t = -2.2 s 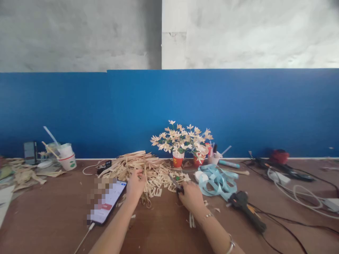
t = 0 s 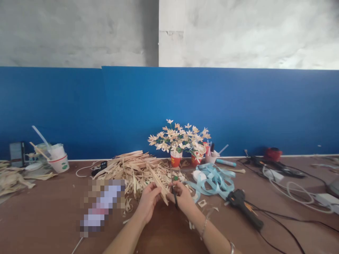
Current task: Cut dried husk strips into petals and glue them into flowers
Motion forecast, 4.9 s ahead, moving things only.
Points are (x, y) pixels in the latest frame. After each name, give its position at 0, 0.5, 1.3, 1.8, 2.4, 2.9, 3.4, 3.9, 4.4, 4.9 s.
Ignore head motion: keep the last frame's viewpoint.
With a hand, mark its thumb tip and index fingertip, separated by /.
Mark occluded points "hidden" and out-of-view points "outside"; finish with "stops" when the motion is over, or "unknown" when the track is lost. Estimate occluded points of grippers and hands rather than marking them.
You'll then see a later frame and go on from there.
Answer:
black-handled scissors: (174, 189) (174, 188) (166, 198) (170, 196) (175, 193) (172, 196) (168, 197) (175, 187) stops
dried husk strip: (159, 186) (161, 187) (162, 187) (163, 187) (151, 185) (149, 183) (151, 182) (160, 187) stops
right hand: (167, 194)/(170, 187) (167, 196)/(170, 188) (172, 203)/(163, 192) unknown

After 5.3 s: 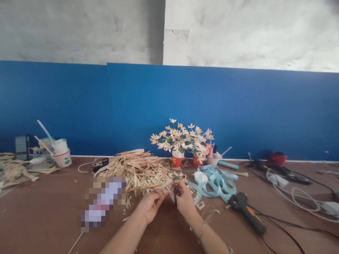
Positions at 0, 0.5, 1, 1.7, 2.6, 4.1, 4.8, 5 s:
black-handled scissors: (175, 188) (175, 188) (177, 186) (170, 197) (169, 196) (171, 203) stops
dried husk strip: (158, 187) (161, 185) (160, 184) (152, 178) (152, 178) (152, 184) stops
left hand: (163, 194)/(163, 188) (166, 189)/(166, 189) (166, 189)/(165, 190) (157, 178)/(154, 180) (156, 177)/(152, 181) (158, 182)/(155, 184) (152, 178)/(151, 186) (152, 179)/(151, 186)
right hand: (169, 191)/(171, 186) (169, 193)/(171, 186) (168, 189)/(174, 184) (164, 203)/(168, 204) (164, 202)/(170, 203) (169, 213)/(173, 212) stops

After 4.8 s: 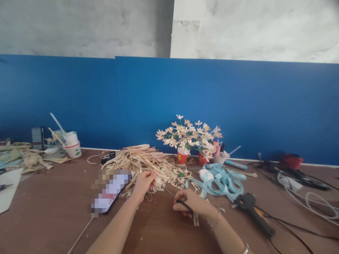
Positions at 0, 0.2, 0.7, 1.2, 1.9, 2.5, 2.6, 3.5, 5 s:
right hand: (173, 208)/(176, 207) (172, 209)/(176, 207) (173, 209)/(176, 207) (172, 207)/(176, 205) (171, 205)/(175, 203) (169, 203)/(174, 200) (169, 203)/(174, 200) (170, 203)/(175, 201) (176, 205)/(178, 204)

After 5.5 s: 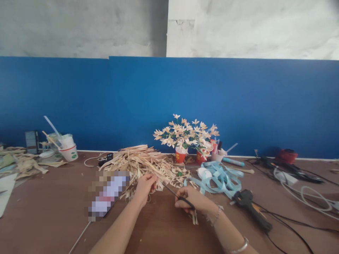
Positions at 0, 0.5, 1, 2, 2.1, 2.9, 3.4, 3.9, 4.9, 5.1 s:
black-handled scissors: (177, 197) (177, 197) (178, 198) (181, 183) (182, 182) (181, 184) (185, 179) (183, 183) (169, 194) (168, 194)
dried husk strip: (157, 174) (159, 177) (160, 178) (156, 173) (157, 176) (160, 180) (167, 185) (156, 172) stops
left hand: (159, 176)/(158, 181) (161, 179)/(159, 183) (162, 179)/(160, 184) (161, 175)/(160, 176) (165, 178)/(164, 178) (163, 176)/(162, 180) (169, 187)/(167, 192) (154, 170)/(154, 171) (154, 174)/(154, 175) (153, 174)/(153, 175)
right hand: (176, 206)/(177, 204) (176, 207)/(177, 206) (176, 209)/(178, 207) (171, 187)/(176, 182) (172, 184)/(177, 180) (174, 187)/(175, 180) (176, 183)/(181, 177) (173, 185)/(176, 182) (160, 194)/(166, 196) (159, 194)/(166, 198)

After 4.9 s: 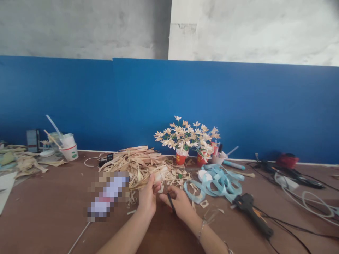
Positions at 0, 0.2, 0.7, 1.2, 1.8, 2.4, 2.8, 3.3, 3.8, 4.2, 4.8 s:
black-handled scissors: (169, 196) (168, 196) (169, 193) (169, 192) (170, 192) (170, 193) (171, 194) (173, 197) (173, 200) stops
dried husk strip: (157, 176) (155, 176) (152, 177) (154, 179) (154, 178) (154, 177) (155, 178) (158, 180) (158, 182) (158, 185) (156, 183)
left hand: (154, 175)/(155, 177) (153, 175)/(153, 176) (155, 171)/(156, 178) (158, 172)/(159, 179) (156, 173)/(158, 178) (158, 171)/(159, 181) (158, 170)/(158, 181) (159, 172)/(159, 182) (160, 175)/(158, 184) (161, 179)/(159, 187) (158, 175)/(156, 184)
right hand: (160, 196)/(166, 198) (159, 196)/(166, 200) (162, 196)/(167, 200) (163, 194)/(168, 198) (161, 193)/(168, 197) (165, 197)/(170, 200) (166, 199)/(171, 201) (167, 203)/(172, 204) (168, 208)/(173, 208) (171, 212)/(174, 211) (172, 212)/(174, 211)

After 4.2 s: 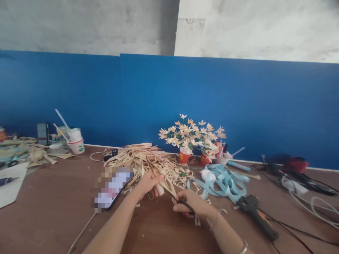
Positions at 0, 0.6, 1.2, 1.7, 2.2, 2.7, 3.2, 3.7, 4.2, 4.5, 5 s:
dried husk strip: (161, 181) (159, 180) (160, 182) (160, 182) (158, 177) (154, 175) (154, 176) (159, 178) (161, 181) (162, 184) (163, 184)
left hand: (164, 176)/(162, 184) (161, 172)/(159, 181) (163, 175)/(159, 183) (162, 174)/(159, 182) (159, 169)/(158, 179) (157, 168)/(158, 180) (157, 168)/(159, 179) (160, 172)/(157, 175) (164, 175)/(161, 179) (167, 177)/(163, 183) (167, 178)/(164, 184)
right hand: (173, 208)/(176, 208) (175, 209)/(176, 208) (173, 212)/(176, 211) (173, 212)/(176, 211) (171, 206)/(175, 206) (168, 205)/(172, 204) (166, 204)/(170, 203) (179, 208)/(180, 207) (178, 208)/(180, 208) (178, 209)/(179, 210) (179, 211)/(180, 210)

